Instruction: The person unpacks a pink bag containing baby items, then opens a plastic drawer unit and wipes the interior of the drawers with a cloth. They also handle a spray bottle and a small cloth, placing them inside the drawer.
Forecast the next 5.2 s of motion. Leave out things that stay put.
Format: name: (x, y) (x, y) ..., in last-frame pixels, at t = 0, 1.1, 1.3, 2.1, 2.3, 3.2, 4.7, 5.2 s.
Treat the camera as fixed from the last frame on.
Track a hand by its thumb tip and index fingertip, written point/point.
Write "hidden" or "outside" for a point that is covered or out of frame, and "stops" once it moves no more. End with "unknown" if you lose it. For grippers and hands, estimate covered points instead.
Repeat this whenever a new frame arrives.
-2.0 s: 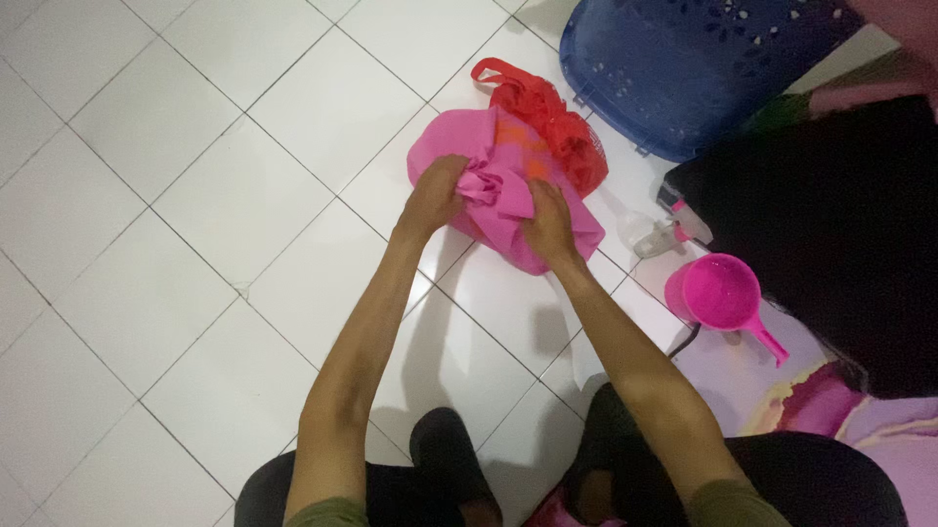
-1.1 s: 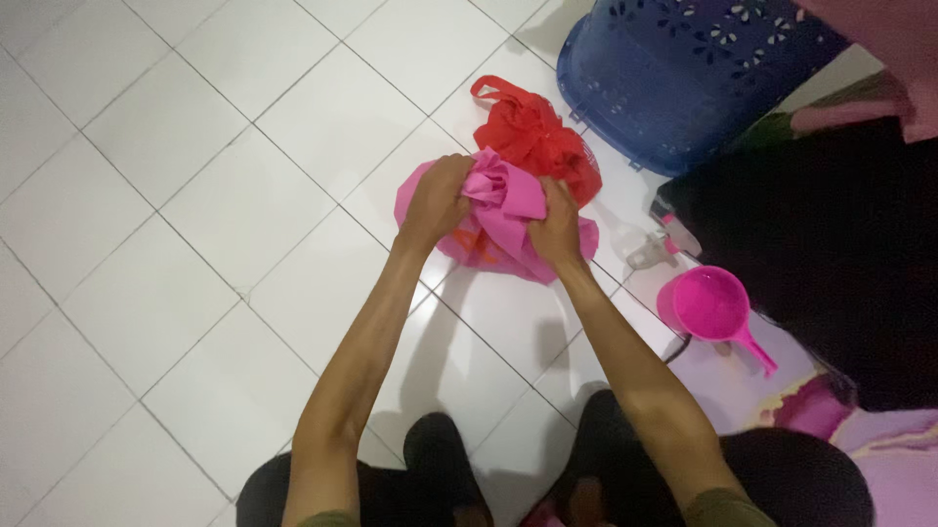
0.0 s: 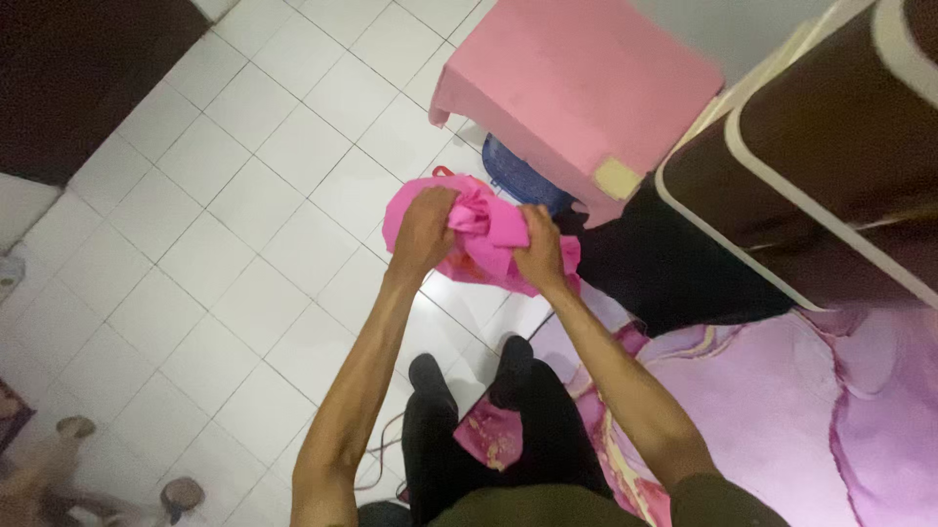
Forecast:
pink fabric tote bag: (481, 234) (602, 32) outside outside outside outside outside (629, 3)
left hand: (449, 215)/(464, 194) outside outside outside outside outside outside outside
right hand: (513, 233)/(515, 214) (672, 43)/(679, 15) (688, 24)/outside outside outside (672, 24)/outside (682, 23)/(691, 5) (733, 49)/(739, 54)

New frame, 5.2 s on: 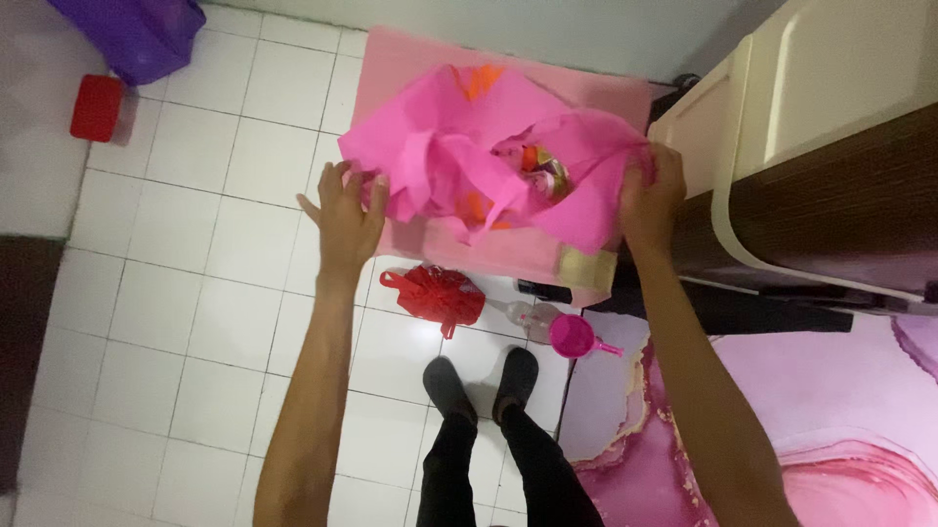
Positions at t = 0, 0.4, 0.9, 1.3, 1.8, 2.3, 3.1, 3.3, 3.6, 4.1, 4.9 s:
pink fabric tote bag: (495, 158) (485, 165) (485, 162) (465, 171) (465, 182) (477, 191) (490, 203) (493, 206) (483, 181) (466, 179) (475, 158)
left hand: (385, 179)/(372, 174) (511, 168)/(490, 125) (500, 128)/(492, 90) (470, 159)/(459, 114) (455, 181)/(448, 158) (448, 261)/(436, 270) (430, 85)/(425, 84) (429, 70)/(421, 75) (415, 31)/(407, 35) (438, 108)/(448, 83) (381, 64)/(382, 63)
right hand: (631, 155)/(638, 152) (554, 197)/(595, 149) (550, 190)/(549, 147) (534, 173)/(578, 100) (506, 137)/(502, 127) (574, 82)/(585, 88) (619, 100)/(632, 119) (625, 78)/(641, 101) (548, 118)/(578, 92) (567, 141)/(568, 130) (598, 93)/(606, 93)

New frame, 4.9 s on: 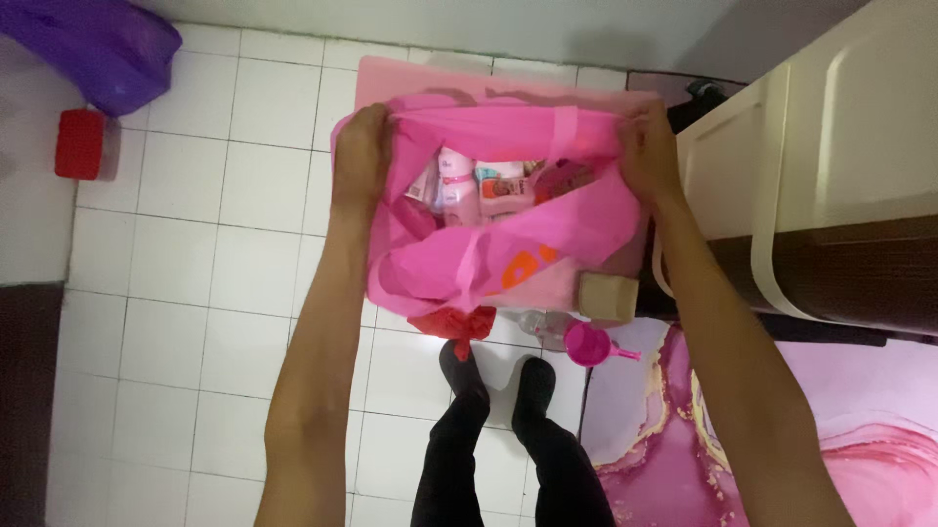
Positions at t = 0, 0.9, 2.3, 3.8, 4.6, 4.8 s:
pink fabric tote bag: (495, 202) (484, 194) (503, 221) stops
left hand: (390, 117)/(390, 115) (514, 238)/(503, 181) (564, 292)/(563, 277) (384, 254)/(407, 256) (443, 288)/(461, 257) (422, 288)/(431, 272)
right hand: (621, 122)/(629, 120) (575, 252)/(562, 174) (625, 300)/(615, 267) (464, 298)/(465, 241) (523, 301)/(517, 288) (521, 301)/(517, 285)

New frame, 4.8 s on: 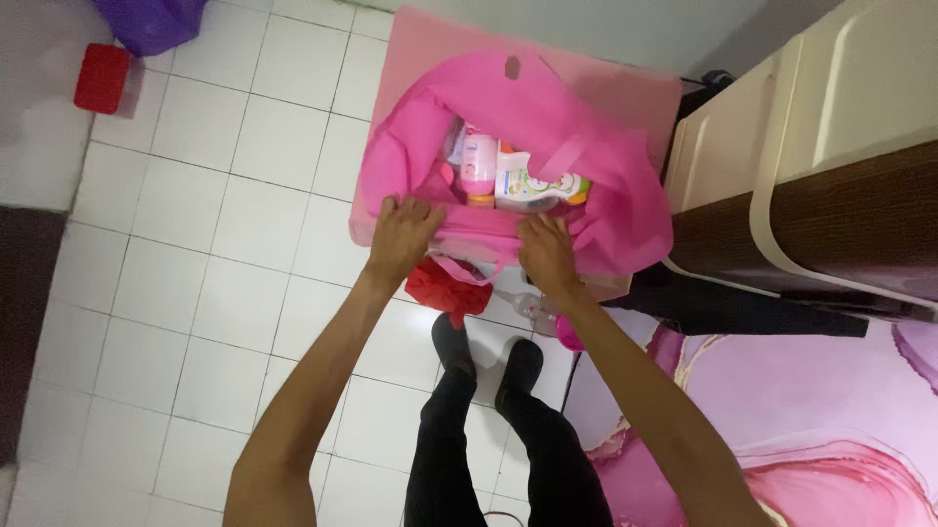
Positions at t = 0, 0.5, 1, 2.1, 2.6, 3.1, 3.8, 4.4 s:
pink fabric tote bag: (513, 167) (519, 167) (533, 150) (512, 148) (499, 173) (496, 153) (503, 150) (504, 150)
left hand: (428, 228)/(439, 214) (458, 157)/(422, 115) (410, 116)/(417, 98) (592, 224)/(572, 194) (593, 215)/(583, 210) (604, 96)/(616, 95) (623, 24)/(598, 30) (591, 143)/(621, 138)
right hand: (522, 251)/(521, 234) (519, 196)/(505, 159) (583, 81)/(590, 73) (615, 172)/(630, 136) (648, 202)/(670, 201) (656, 211)/(645, 199) (638, 210)/(628, 200) (577, 211)/(621, 178)

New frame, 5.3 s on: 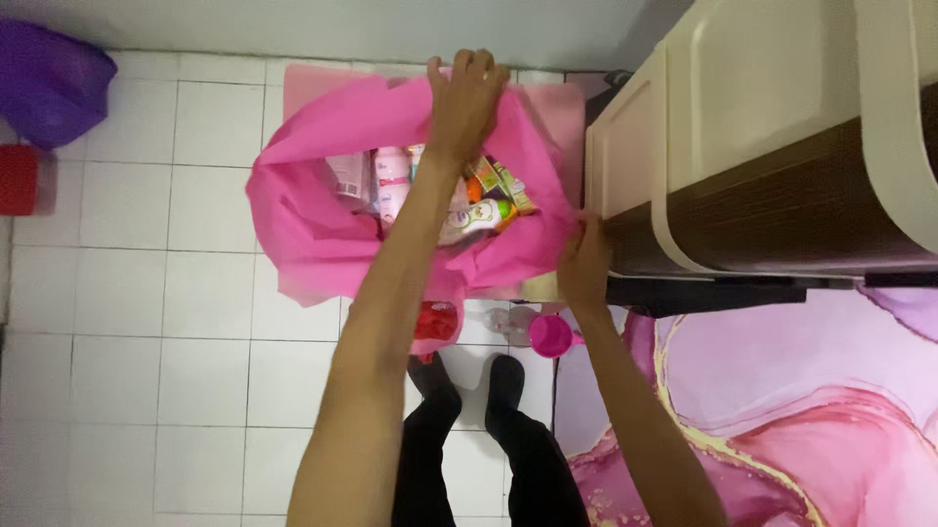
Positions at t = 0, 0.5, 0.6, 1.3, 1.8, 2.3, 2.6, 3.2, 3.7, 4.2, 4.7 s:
pink fabric tote bag: (410, 187) (430, 192) (429, 189) (418, 176) (431, 182) (432, 185) (441, 187) (440, 236) stops
left hand: (501, 86)/(504, 72) (390, 215)/(392, 210) (376, 230)/(382, 221) (375, 181)/(377, 152) (373, 182)/(370, 153) (450, 286)/(440, 291) (454, 305)/(444, 309) (448, 281)/(417, 238) (491, 341)/(453, 293) (550, 394)/(517, 342) (644, 452)/(656, 412)
right hand: (574, 224)/(576, 213) (437, 187)/(412, 174) (433, 165)/(401, 131) (452, 192)/(435, 154) (500, 254)/(488, 179) (492, 205)/(491, 152) (509, 165)/(520, 111) (527, 270)/(533, 228) (592, 295)/(611, 245) (690, 354)/(726, 308) (805, 432)/(881, 403)

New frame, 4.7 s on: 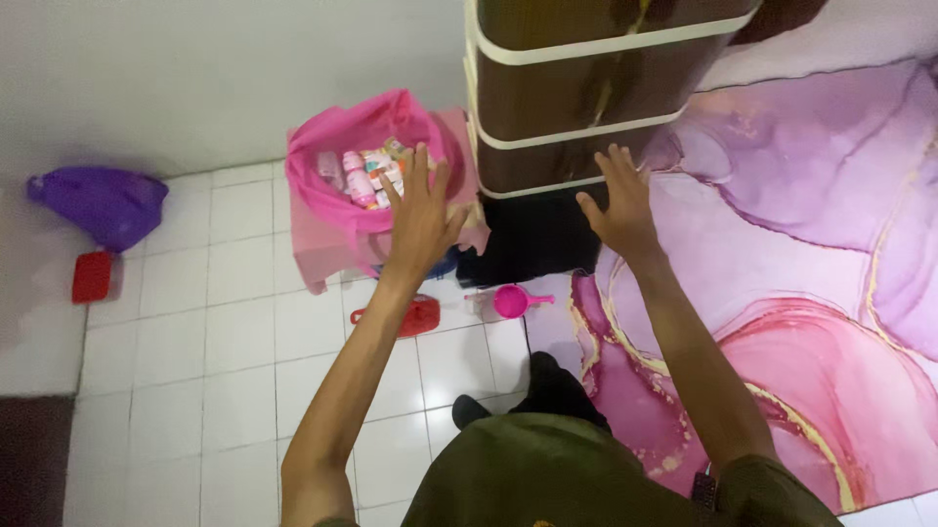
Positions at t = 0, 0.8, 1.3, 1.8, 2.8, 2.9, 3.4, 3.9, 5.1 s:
brown ribbed sliding cabinet door: (557, 21) (557, 21) (557, 21) (562, 28) (545, 31) (543, 30) (530, 24) (530, 25) (481, 29)
brown ribbed sliding cabinet door: (698, 12) (698, 12) (698, 12) (731, 8) outside outside outside outside outside
left hand: (464, 210)/(442, 160) (608, 118)/(582, 77) (627, 76)/(601, 55) (637, 62)/(619, 43) (637, 45)/(620, 49) (635, 45)/(617, 50) (630, 38)/(612, 41) (630, 38)/(610, 43) (550, 57)/(531, 52)
right hand: (582, 198)/(601, 155) (669, 128)/(684, 87) (677, 72)/(693, 37) (674, 53)/(696, 27) (708, 35)/(731, 25) (712, 34)/(737, 24) (763, 16)/(786, 1) (783, 1)/outside (657, 90)/(672, 59)

